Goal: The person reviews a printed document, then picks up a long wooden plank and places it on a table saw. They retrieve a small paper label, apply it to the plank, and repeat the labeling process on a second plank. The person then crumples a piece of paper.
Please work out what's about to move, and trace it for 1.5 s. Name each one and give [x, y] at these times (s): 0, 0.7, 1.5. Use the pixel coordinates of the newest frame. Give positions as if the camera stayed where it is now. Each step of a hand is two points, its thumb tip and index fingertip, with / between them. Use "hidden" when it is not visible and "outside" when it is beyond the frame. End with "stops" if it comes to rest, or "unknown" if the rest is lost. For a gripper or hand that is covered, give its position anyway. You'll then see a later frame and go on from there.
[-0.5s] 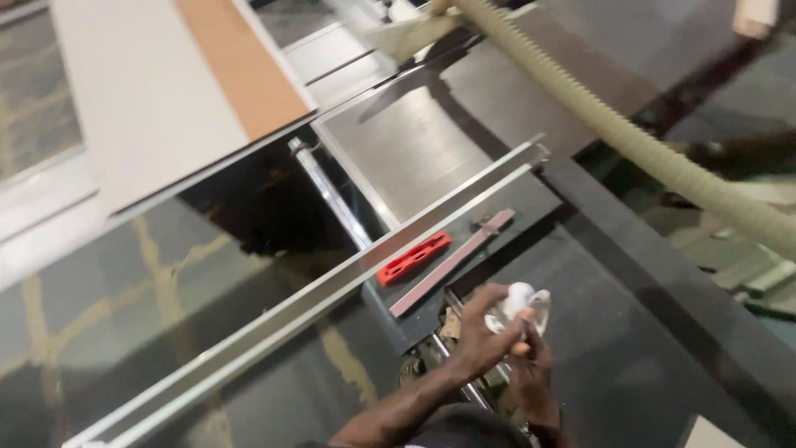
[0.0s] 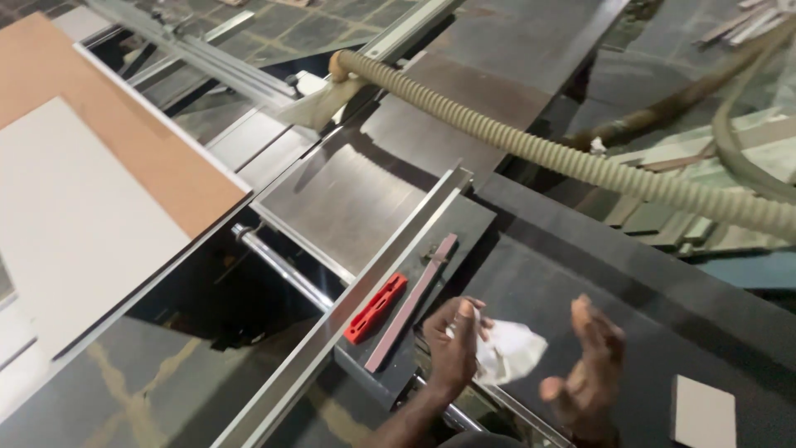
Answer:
crumpled white paper: [507, 350] [509, 362] [564, 380]
left hand: [471, 305]/[489, 316] [492, 397]/[465, 313] [598, 410]/[586, 333]
right hand: [543, 380]/[571, 314] [485, 396]/[494, 330] [572, 348]/[539, 353]

